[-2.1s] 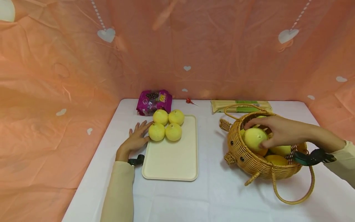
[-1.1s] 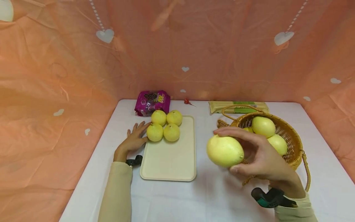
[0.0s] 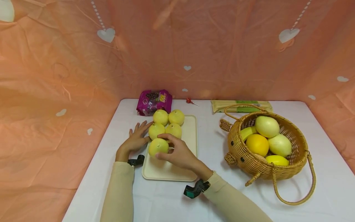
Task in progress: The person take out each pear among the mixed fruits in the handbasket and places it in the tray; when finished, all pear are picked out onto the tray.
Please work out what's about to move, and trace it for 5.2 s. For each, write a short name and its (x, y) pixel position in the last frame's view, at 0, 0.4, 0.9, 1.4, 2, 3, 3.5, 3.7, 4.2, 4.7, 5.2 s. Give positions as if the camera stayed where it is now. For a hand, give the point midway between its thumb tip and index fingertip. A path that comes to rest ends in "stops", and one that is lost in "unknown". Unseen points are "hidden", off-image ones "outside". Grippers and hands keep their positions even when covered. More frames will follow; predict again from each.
pale yellow pear: (267, 126) (267, 126) (267, 126) (267, 126) (267, 126) (267, 126) (267, 126) (266, 126) (262, 126) (258, 126) (257, 126)
right hand: (154, 146) (153, 147) (158, 147) (155, 147) (176, 163) (285, 138) (271, 130) (265, 129) (260, 132) (256, 128) (255, 127)

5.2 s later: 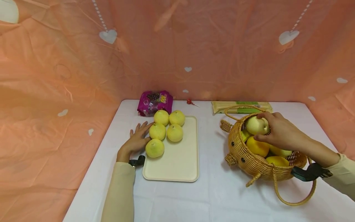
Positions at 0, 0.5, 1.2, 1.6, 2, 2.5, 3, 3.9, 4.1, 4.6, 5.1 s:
pale yellow pear: (257, 126) (254, 127) (254, 131) (273, 133) (246, 145) (193, 142) (176, 145) (172, 148) stops
right hand: (256, 127) (253, 125) (251, 129) (268, 129) (239, 142) (189, 141) (172, 144) (168, 147) (169, 146) (177, 151) (247, 160)

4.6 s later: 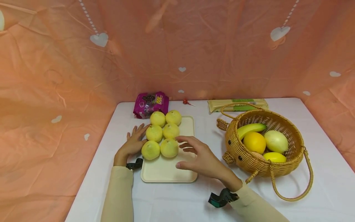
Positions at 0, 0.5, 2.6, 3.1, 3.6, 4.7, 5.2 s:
pale yellow pear: (276, 142) (276, 142) hidden (272, 140) (272, 140) (269, 133) (260, 143)
right hand: (174, 152) (243, 158) unknown

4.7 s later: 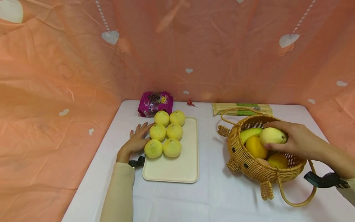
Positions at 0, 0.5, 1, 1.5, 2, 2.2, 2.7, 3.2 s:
pale yellow pear: (273, 138) (263, 147) (267, 143) (246, 141) (193, 156) (176, 162) (163, 169) (163, 170)
right hand: (263, 138) (256, 148) (262, 143) (245, 142) (190, 157) (174, 162) (159, 169) (159, 170)

